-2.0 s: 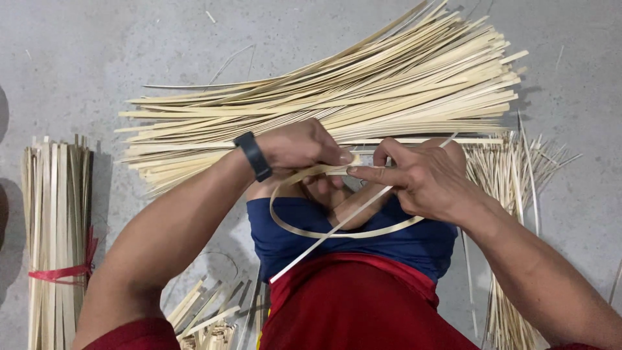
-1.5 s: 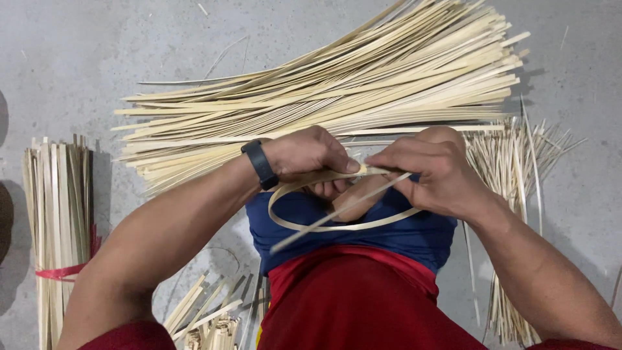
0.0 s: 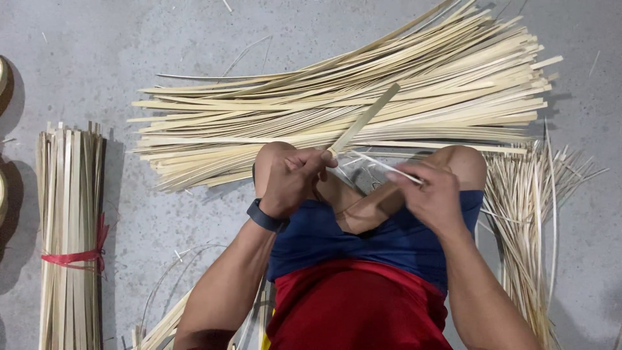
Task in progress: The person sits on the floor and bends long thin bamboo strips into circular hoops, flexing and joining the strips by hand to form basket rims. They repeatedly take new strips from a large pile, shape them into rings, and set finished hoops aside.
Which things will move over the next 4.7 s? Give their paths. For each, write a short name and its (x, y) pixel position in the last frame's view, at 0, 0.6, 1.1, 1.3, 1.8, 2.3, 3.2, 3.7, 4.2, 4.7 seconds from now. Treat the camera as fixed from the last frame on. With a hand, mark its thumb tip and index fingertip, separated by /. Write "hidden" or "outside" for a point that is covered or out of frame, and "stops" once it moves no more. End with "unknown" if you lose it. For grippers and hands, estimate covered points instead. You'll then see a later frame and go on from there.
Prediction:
wide flat bamboo strip: (350, 134) (354, 132) (361, 138) (365, 139) (364, 140) (377, 149) (354, 132) (392, 139) (355, 92) (346, 114)
thin bamboo binding strip: (389, 167) (408, 167) (408, 166) (399, 166) (353, 164) (370, 187) (361, 201) (330, 84) (360, 155) (321, 113)
left hand: (324, 156)/(333, 164) (328, 159)/(340, 166) (341, 165)/(347, 168) (341, 164)/(347, 173) (344, 164)/(351, 167) (343, 165)/(347, 171) (340, 158)/(345, 159) (358, 185)/(366, 180) (340, 146)/(349, 144) (351, 158)/(358, 148)
right hand: (390, 177)/(394, 169) (350, 167)/(348, 166) (349, 170)/(348, 167) (356, 164)/(351, 165) (373, 151)/(385, 135) (389, 178)/(388, 173) (348, 193)/(345, 180) (341, 136)/(337, 148) (377, 174)/(373, 176) (363, 155)/(360, 143)

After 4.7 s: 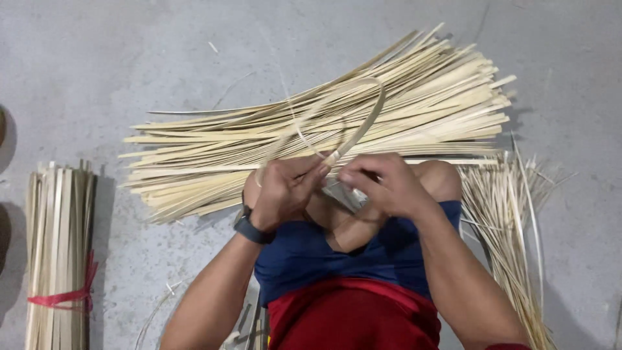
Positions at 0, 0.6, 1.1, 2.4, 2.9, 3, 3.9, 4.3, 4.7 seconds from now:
wide flat bamboo strip: (323, 131) (403, 168) (319, 120) (372, 253) (268, 194) (271, 199) (318, 229) (327, 177) (346, 189)
thin bamboo binding strip: (299, 131) (352, 171) (330, 193) (321, 116) (338, 161) (342, 172) (314, 141) (329, 162) (338, 187)
left hand: (330, 171)/(336, 161) (357, 195)/(366, 194) (329, 169)/(333, 146) (329, 165)/(331, 150) (318, 151)/(321, 150) (320, 152)/(324, 151) (337, 146)/(337, 163) (302, 143)/(298, 139) (326, 161)/(332, 151)
right hand: (342, 167)/(337, 157) (324, 140)/(323, 145) (333, 177)/(324, 171) (328, 135)/(333, 134) (351, 158)/(338, 156) (345, 165)/(335, 158) (351, 173)/(343, 164) (425, 149)/(399, 162) (342, 172)/(338, 187)

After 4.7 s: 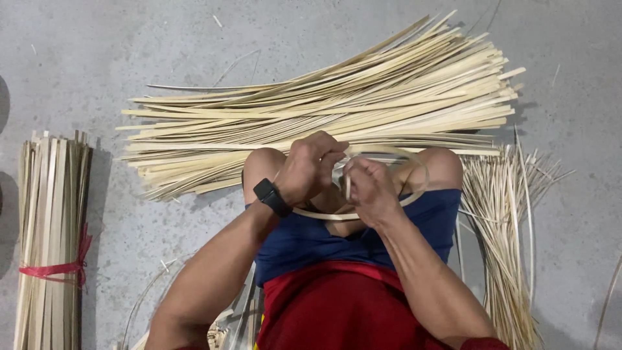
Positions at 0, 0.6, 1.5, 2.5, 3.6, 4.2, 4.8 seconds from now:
wide flat bamboo strip: (355, 183) (376, 157) (384, 220) (378, 186) (342, 174) hidden hidden
thin bamboo binding strip: (347, 180) (360, 200) (341, 152) hidden hidden hidden hidden
left hand: (337, 153)/(343, 143) (338, 150)/(337, 148) (321, 104)/(338, 172) (314, 127)/(316, 154) (266, 135)/(268, 160) (278, 142)/(273, 129) (260, 190)/(263, 180)
right hand: (352, 164)/(347, 180) (356, 172)/(364, 185) (328, 162)/(358, 149) (391, 108)/(416, 133) (409, 111)/(402, 133) (412, 74)/(396, 75) (584, 109)/(576, 104)

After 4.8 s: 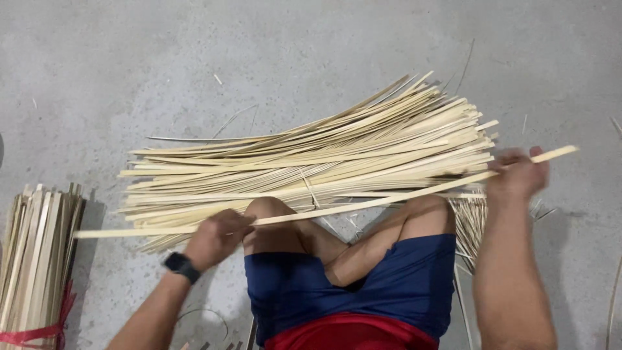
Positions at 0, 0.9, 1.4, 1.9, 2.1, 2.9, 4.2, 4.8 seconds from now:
wide flat bamboo strip: (330, 210) (341, 257) (335, 243) (339, 246) (339, 246) (352, 210) (318, 176) (310, 170)
thin bamboo binding strip: (513, 246) (513, 246) (513, 246) (513, 246) (513, 246) (513, 246) (513, 246) (507, 274)
left hand: (249, 232)/(252, 222) (259, 177)/(274, 163) (346, 207)/(339, 219) (347, 221)/(339, 229) (347, 225)/(342, 231) (309, 203)/(314, 215) (280, 183)/(288, 188) (277, 185)/(286, 188)
right hand: (540, 156)/(532, 152) (401, 197)/(385, 178) (368, 224)/(338, 217) (361, 229)/(357, 215) (365, 229)/(356, 220) (469, 205)/(468, 205) (534, 245)/(530, 245) (515, 238)/(516, 232)

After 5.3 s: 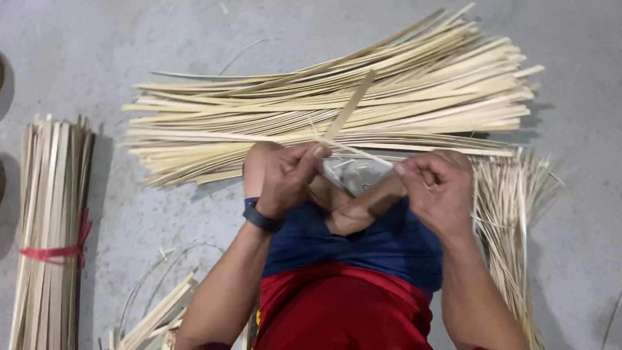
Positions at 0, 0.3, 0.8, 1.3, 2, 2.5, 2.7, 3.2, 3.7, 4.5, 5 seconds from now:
wide flat bamboo strip: (340, 122) (341, 119) (350, 131) (355, 138) (321, 138) (331, 139) (355, 136) (350, 132) (348, 124) (359, 135) (367, 143)
thin bamboo binding strip: (374, 158) (376, 165) (384, 166) (338, 157) (391, 171) (375, 195) (370, 195) (359, 180) (367, 176) (379, 171) (357, 182)
left hand: (317, 151)/(327, 153) (320, 151)/(329, 155) (327, 162)/(335, 162) (339, 164)/(347, 163) (273, 137)/(284, 146) (306, 145)/(307, 169) (326, 156)/(332, 170) (327, 157)/(331, 172) (320, 152)/(333, 157) (331, 165)/(339, 166) (338, 171)/(344, 175)
right hand: (400, 167)/(405, 167) (394, 170)/(398, 166) (348, 163)/(346, 160) (365, 148)/(371, 133) (402, 183)/(397, 190) (475, 253)/(480, 258) (413, 203)/(419, 176) (380, 193)/(376, 187) unknown

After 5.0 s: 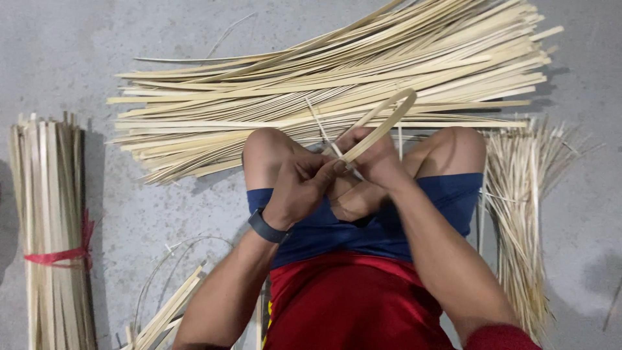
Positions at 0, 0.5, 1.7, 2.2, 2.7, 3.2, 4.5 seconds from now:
wide flat bamboo strip: (369, 133) (363, 148) (362, 127) (388, 140) (342, 105) (438, 157) (330, 86)
thin bamboo binding strip: (360, 175) (346, 149) (313, 136) (424, 147) (316, 120) (387, 108) (302, 145)
left hand: (339, 164)/(346, 168) (350, 163)/(356, 160) (332, 160)/(339, 152) (341, 175)/(348, 178) (344, 167)/(350, 158) (375, 181)/(389, 174) (260, 148)/(276, 155)
right hand: (341, 144)/(339, 145) (363, 141)/(370, 138) (337, 157)/(337, 139) (375, 126)/(368, 132) (346, 166)/(348, 149) (374, 118)/(366, 129) (287, 160)/(287, 165)

